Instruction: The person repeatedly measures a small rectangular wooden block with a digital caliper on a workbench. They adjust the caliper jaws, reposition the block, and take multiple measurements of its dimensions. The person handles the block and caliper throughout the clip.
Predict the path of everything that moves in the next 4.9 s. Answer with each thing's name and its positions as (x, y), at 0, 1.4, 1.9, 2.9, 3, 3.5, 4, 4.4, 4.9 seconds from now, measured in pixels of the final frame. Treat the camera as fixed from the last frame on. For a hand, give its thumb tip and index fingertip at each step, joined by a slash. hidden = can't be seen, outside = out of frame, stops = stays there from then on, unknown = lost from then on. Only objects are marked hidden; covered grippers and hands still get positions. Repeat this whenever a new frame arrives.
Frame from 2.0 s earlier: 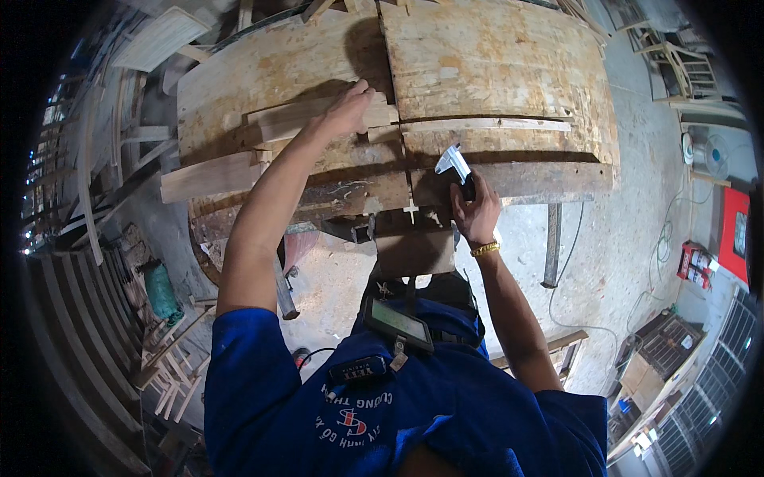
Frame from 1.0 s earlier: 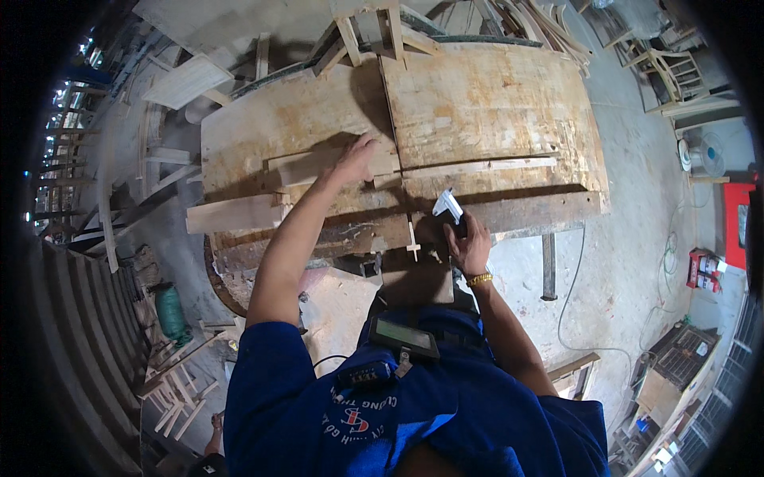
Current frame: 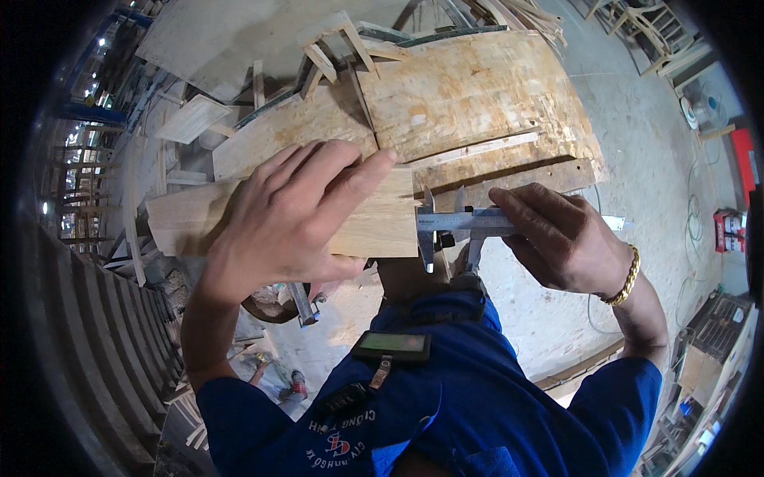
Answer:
metal caliper: (483, 222) (481, 263) (478, 266) (525, 192) (550, 221) (594, 232) (566, 147) (582, 118) (549, 187)
wooden block with tenon: (292, 215) (294, 234) (295, 237) (393, 205) (427, 212) (489, 159) (490, 98) (525, 69) (506, 79)
wooden block with tenon: (248, 230) (248, 230) (248, 230) (248, 230) (248, 230) (248, 230) (248, 230) (248, 230) (265, 200)
left hand: (341, 246)/(385, 159) (345, 272)/(389, 185) (345, 275)/(388, 189) (422, 237)/(451, 170) (453, 231)/(487, 176) (520, 209)/(580, 193) (543, 165)/(542, 154) (305, 223)/(302, 189) (286, 211)/(277, 175)
right hand: (514, 239)/(498, 193) (498, 277)/(486, 235) (497, 280)/(481, 238) (522, 215)/(512, 193) (542, 238)/(518, 212) (583, 221)/(563, 219) (539, 151)/(536, 158) (572, 97)/(569, 106) (538, 184)/(537, 173)

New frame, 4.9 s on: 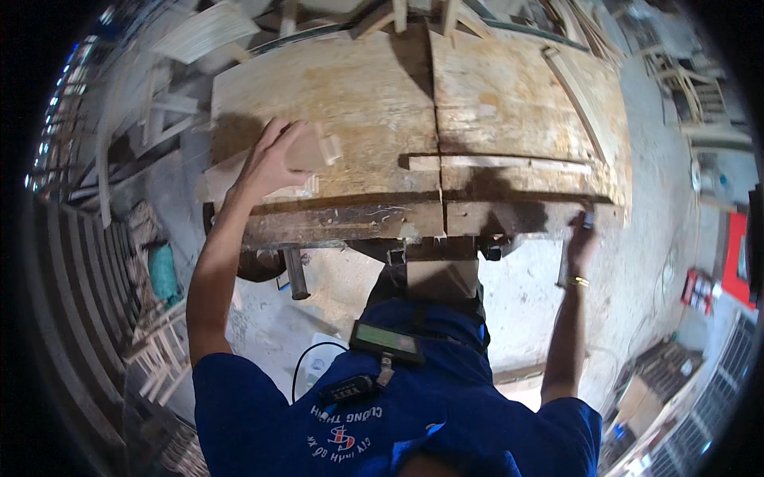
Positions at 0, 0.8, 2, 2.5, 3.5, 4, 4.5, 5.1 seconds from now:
metal caliper: (587, 221) (488, 228) (487, 224) (488, 220) (488, 211) stops
wooden block with tenon: (286, 155) (393, 120) (381, 122) (376, 129) (365, 148) (370, 152) (374, 141) (368, 136)
left hand: (303, 171)/(304, 122) (397, 159)/(413, 118) (397, 159)/(410, 116) (397, 155)/(409, 114) (399, 150)/(415, 110) (399, 149)/(415, 111) (406, 155)/(420, 113) (398, 152)/(414, 114)
right hand: (578, 214)/(579, 203) (494, 236)/(496, 210) (487, 233)/(492, 207) (487, 230)/(492, 205) (491, 220)/(493, 201) stops

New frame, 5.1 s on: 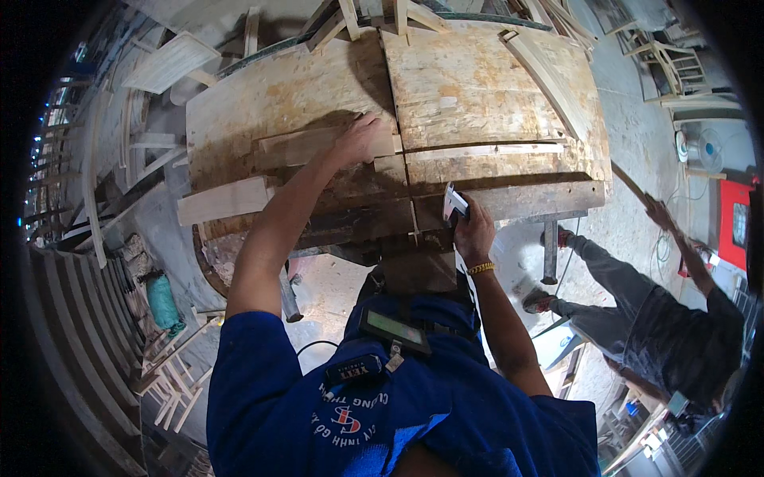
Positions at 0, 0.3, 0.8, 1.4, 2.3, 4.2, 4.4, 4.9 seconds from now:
metal caliper: (457, 204) (458, 201) (460, 201) (460, 198) (494, 187) outside outside outside
wooden block with tenon: (325, 144) (327, 144) (327, 142) (325, 141) (326, 146) outside outside outside
plywood sliding saw table: (400, 129) (401, 131) (403, 131) (402, 132) (272, 277) stops
left hand: (368, 157)/(379, 119) (369, 150)/(381, 120) (371, 150)/(379, 123) (369, 153)/(379, 117) (368, 166)/(385, 113) outside (228, 476)/outside outside
right hand: (463, 214)/(463, 194) (464, 211)/(466, 192) (463, 207)/(467, 192) (463, 210)/(466, 192) (491, 204)/(503, 188) outside outside outside

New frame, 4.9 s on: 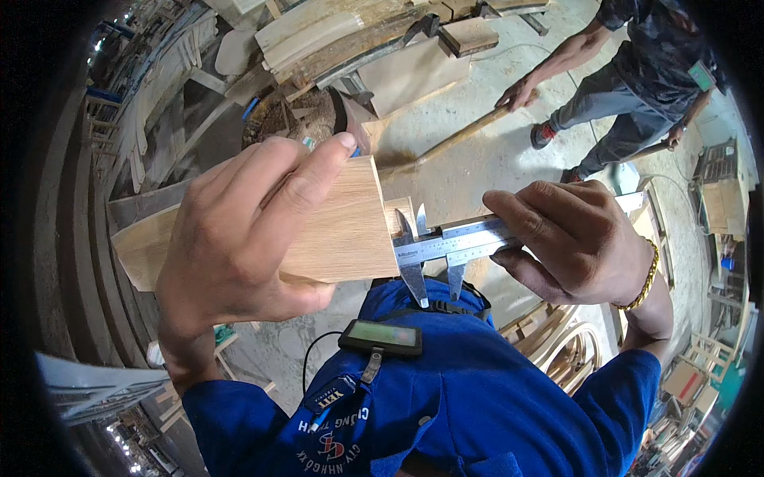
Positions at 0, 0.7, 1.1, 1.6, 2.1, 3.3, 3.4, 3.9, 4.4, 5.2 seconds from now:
metal caliper: (475, 238) (423, 368) (358, 342) (374, 333) (396, 349) (456, 227) (479, 193) (499, 2) (489, 10) (477, 19)
wooden block with tenon: (265, 224) (252, 372) (207, 357) (243, 351) (295, 362) (326, 92) (359, 41) outside outside outside
wooden block with tenon: (310, 33) (310, 33) (310, 33) (310, 33) (310, 33) (310, 33) (310, 33) (310, 33) (310, 33) (373, 4)
left hand: (297, 265)/(335, 138) (277, 375)/(290, 321) (243, 348)/(223, 311) (263, 364)/(224, 322) (299, 378)/(274, 331) (338, 123)/(320, 71) (370, 71)/(354, 25) outside (427, 11)/(406, 5) (389, 14)/outside
right hand: (510, 249)/(499, 200) (457, 372)/(443, 352) (371, 361)/(369, 334) (375, 358)/(380, 336) (396, 366)/(405, 360) (451, 243)/(463, 234) (468, 199)/(477, 193) (495, 4)/outside outside (481, 20)/(471, 13)

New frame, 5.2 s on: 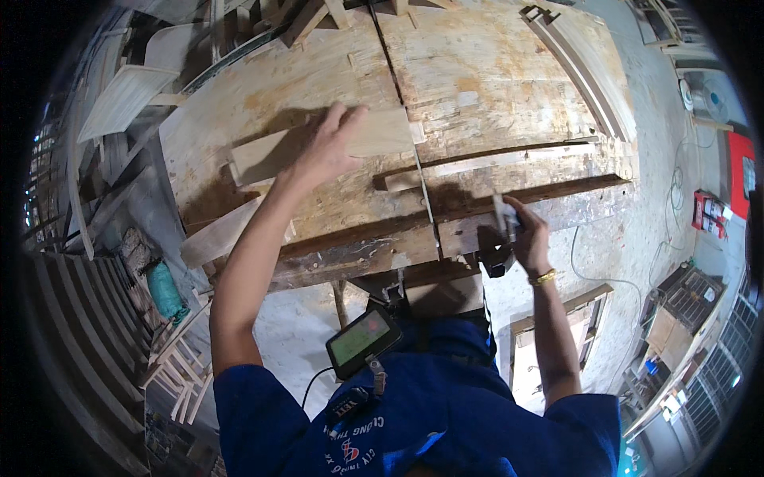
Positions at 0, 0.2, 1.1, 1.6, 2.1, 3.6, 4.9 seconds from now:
metal caliper: (506, 219) (493, 222) (479, 238) (485, 228) (482, 223) (485, 208) (483, 201)
wooden block with tenon: (322, 143) (325, 156) (325, 166) (327, 165) (324, 163) (319, 157) (318, 157)
left hand: (353, 164)/(357, 110) (356, 175)/(362, 125) (371, 177)/(381, 131) (372, 176)/(381, 131) (373, 173)/(380, 130) (370, 167)/(379, 123) (373, 168)/(381, 121)
right hand: (513, 222)/(506, 197) (503, 229)/(494, 204) (490, 244)/(483, 224) (492, 238)/(487, 218) (489, 235)/(485, 212) (486, 217)/(488, 203) (487, 214)/(488, 199)

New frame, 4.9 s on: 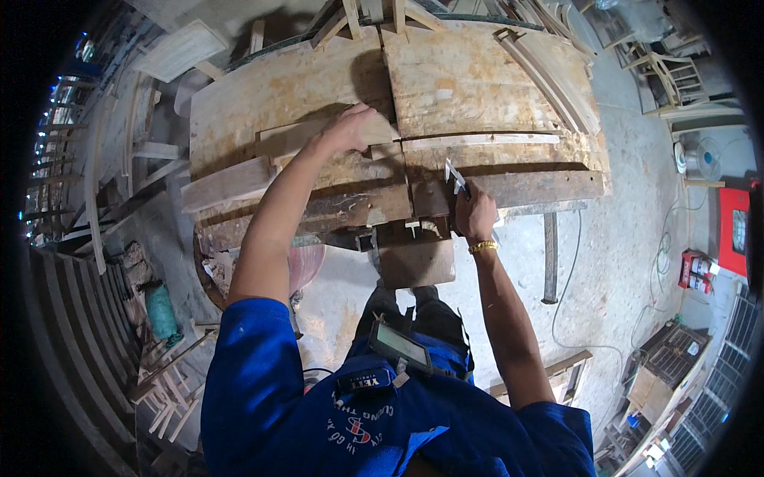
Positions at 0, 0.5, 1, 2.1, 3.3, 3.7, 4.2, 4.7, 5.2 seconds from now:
metal caliper: (457, 179) (455, 178) (461, 172) (550, 217) (571, 190) (627, 141) (564, 160) (464, 193) (466, 192)
wooden block with tenon: (322, 136) (323, 132) (312, 133) (314, 156) (512, 89) (572, 82) (558, 78) stops
wooden block with tenon: (228, 184) (228, 184) (228, 184) (228, 184) (228, 184) (228, 184) (231, 181) (318, 140) (327, 128)
left hand: (366, 148)/(378, 110) (367, 147)/(379, 115) (359, 148)/(368, 106) (393, 196)/(497, 105) (517, 190)/(553, 152) (289, 215)/(279, 179) (262, 194)/(269, 148) (364, 149)/(376, 112) (373, 145)/(390, 113)
right hand: (460, 189)/(463, 179) (459, 189)/(460, 180) (466, 184)/(475, 168) (547, 241)/(564, 188) (564, 172)/(557, 168) (603, 112)/(594, 107) (580, 168)/(579, 162) (465, 204)/(472, 186) (468, 202)/(473, 184)

